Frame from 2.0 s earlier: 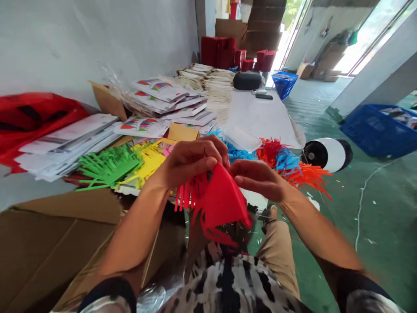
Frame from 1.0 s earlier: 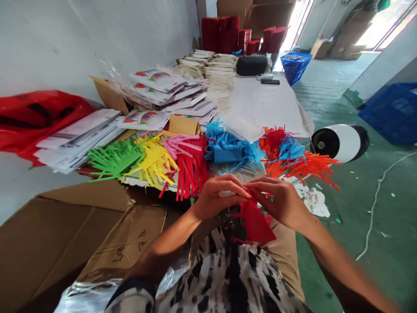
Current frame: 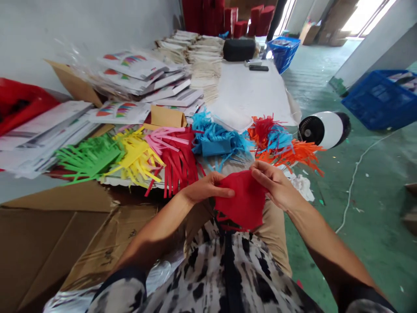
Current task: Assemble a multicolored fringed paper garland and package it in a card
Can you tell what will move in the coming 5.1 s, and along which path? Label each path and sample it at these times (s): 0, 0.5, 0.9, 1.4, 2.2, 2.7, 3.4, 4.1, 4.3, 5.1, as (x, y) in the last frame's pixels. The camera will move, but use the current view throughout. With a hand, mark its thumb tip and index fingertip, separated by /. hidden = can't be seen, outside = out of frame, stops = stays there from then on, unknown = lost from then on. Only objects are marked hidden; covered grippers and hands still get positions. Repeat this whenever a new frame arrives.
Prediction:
red fringed tissue sheet: (241, 199) (243, 183) (243, 176) (240, 175) (239, 177) (245, 178) (241, 176) (247, 175) (247, 174) (240, 174)
left hand: (233, 194)/(231, 197) (217, 180)/(218, 171) (241, 200)/(244, 172) (237, 192)/(243, 184) (228, 172)/(224, 175) (235, 176)/(242, 172) (218, 185)/(228, 186) (241, 182)/(242, 182) (243, 181)/(242, 181) (231, 172)/(225, 175)
right hand: (249, 175)/(248, 178) (256, 176)/(266, 180) (245, 175)/(249, 173) (248, 196)/(243, 181) (249, 175)/(256, 181) (249, 174)/(255, 178) (258, 192)/(250, 185) (254, 183)/(250, 183) (253, 180)/(249, 182) (251, 174)/(256, 179)

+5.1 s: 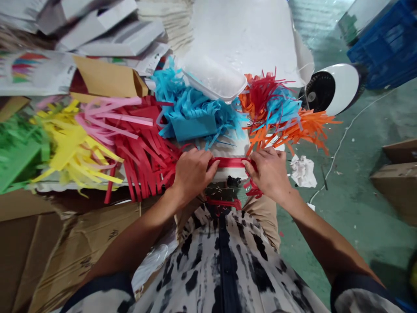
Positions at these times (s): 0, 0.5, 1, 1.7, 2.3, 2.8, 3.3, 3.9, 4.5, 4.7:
red fringed tissue sheet: (230, 163) (233, 163) (221, 163) (236, 162) (231, 161) (235, 162) (240, 162) (236, 160) (233, 160) (233, 162)
left hand: (218, 161)/(211, 165) (224, 163)/(228, 156) (192, 166)/(199, 168) (231, 165)/(226, 165) (220, 157)/(213, 161) (222, 165)/(228, 165) (232, 163)/(229, 163) (229, 160)/(223, 158) (224, 156)/(221, 153) (223, 160)/(221, 161)
right hand: (244, 161)/(250, 166) (244, 163)/(237, 160) (259, 175)/(244, 170) (244, 163)/(244, 164) (247, 162)/(250, 163) (250, 167)/(241, 165) (254, 167)/(251, 167) (247, 160)/(247, 163) (249, 160)/(248, 162) (250, 163)/(242, 160)

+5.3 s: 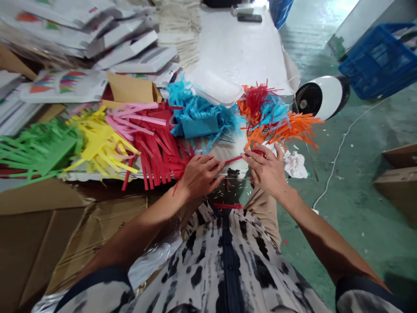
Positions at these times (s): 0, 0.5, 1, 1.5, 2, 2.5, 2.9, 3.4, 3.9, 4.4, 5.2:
red fringed tissue sheet: (233, 160) (225, 175) (223, 180) (228, 171) (212, 164) (196, 171) (178, 169) (177, 170) (209, 170) (214, 192) (214, 193)
left hand: (224, 177)/(226, 164) (221, 182)/(223, 181) (226, 185)/(225, 190) (234, 150)/(232, 154) (216, 133)/(215, 138) (209, 144)/(208, 146) (192, 153)/(191, 148) (189, 145)/(192, 146) (223, 155)/(224, 158) (234, 167)/(232, 168) (233, 169)/(229, 158)
right hand: (251, 166)/(240, 159) (232, 175)/(228, 174) (232, 169)/(232, 174) (231, 143)/(223, 137) (238, 153)/(233, 146) (209, 126)/(210, 133) (212, 90)/(212, 87) (202, 92)/(208, 100) (229, 143)/(229, 151) (235, 162)/(236, 163) (238, 160)/(240, 166)

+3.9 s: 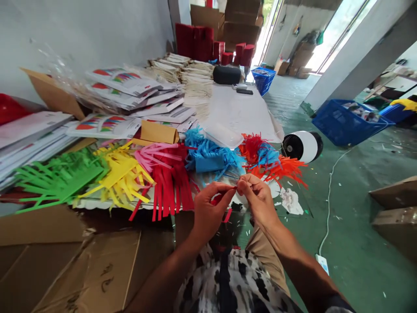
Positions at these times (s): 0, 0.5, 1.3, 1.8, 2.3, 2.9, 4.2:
red fringed tissue sheet: (225, 202) (230, 222) (229, 223) (237, 221) (240, 224) (241, 189) (233, 146)
stack of pink fringed tissue: (155, 156) (155, 156) (155, 156) (155, 156) (155, 156) (155, 156) (145, 158)
left hand: (235, 190)/(235, 192) (244, 200)/(242, 201) (243, 202)/(238, 192) (248, 201)/(244, 197) (249, 206)/(246, 217) (237, 201)/(237, 213) (122, 178)/(126, 166)
right hand: (240, 181)/(238, 187) (245, 196)/(245, 197) (246, 195)/(247, 200) (253, 194)/(252, 197) (256, 191)/(256, 199) (254, 160)/(251, 168) (129, 156)/(137, 154)

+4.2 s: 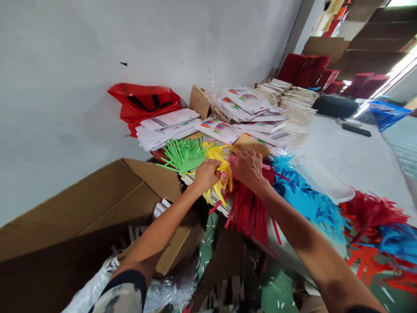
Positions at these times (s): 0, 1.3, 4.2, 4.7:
pink fringed tissue sheet: hidden (241, 175) (271, 174) (307, 195)
stack of pink fringed tissue: (236, 163) (239, 177) (267, 171) (306, 189)
left hand: (216, 172)/(221, 164) (240, 166)/(240, 166) unknown
right hand: (232, 160)/(235, 160) (250, 178)/(250, 169) (282, 189)/(287, 173) (306, 205)/(322, 173)

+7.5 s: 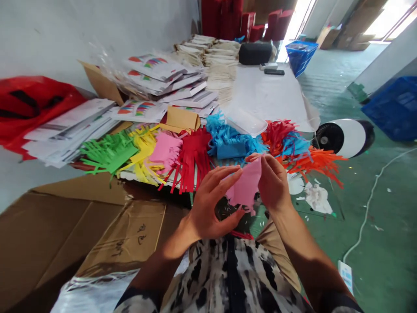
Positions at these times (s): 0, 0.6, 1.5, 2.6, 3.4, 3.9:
pink fringed tissue sheet: (245, 184) (244, 185) (250, 191) (265, 182) (259, 190) (263, 183)
left hand: (243, 208)/(247, 174) (236, 192)/(243, 178) (232, 179)/(227, 164) (244, 177)/(249, 165) (245, 206)/(256, 184) (248, 198)/(255, 192)
right hand: (262, 158)/(254, 162) (258, 178)/(255, 179) (269, 187)/(270, 185) (287, 187)/(279, 186) (266, 196)/(256, 184) (259, 203)/(256, 190)

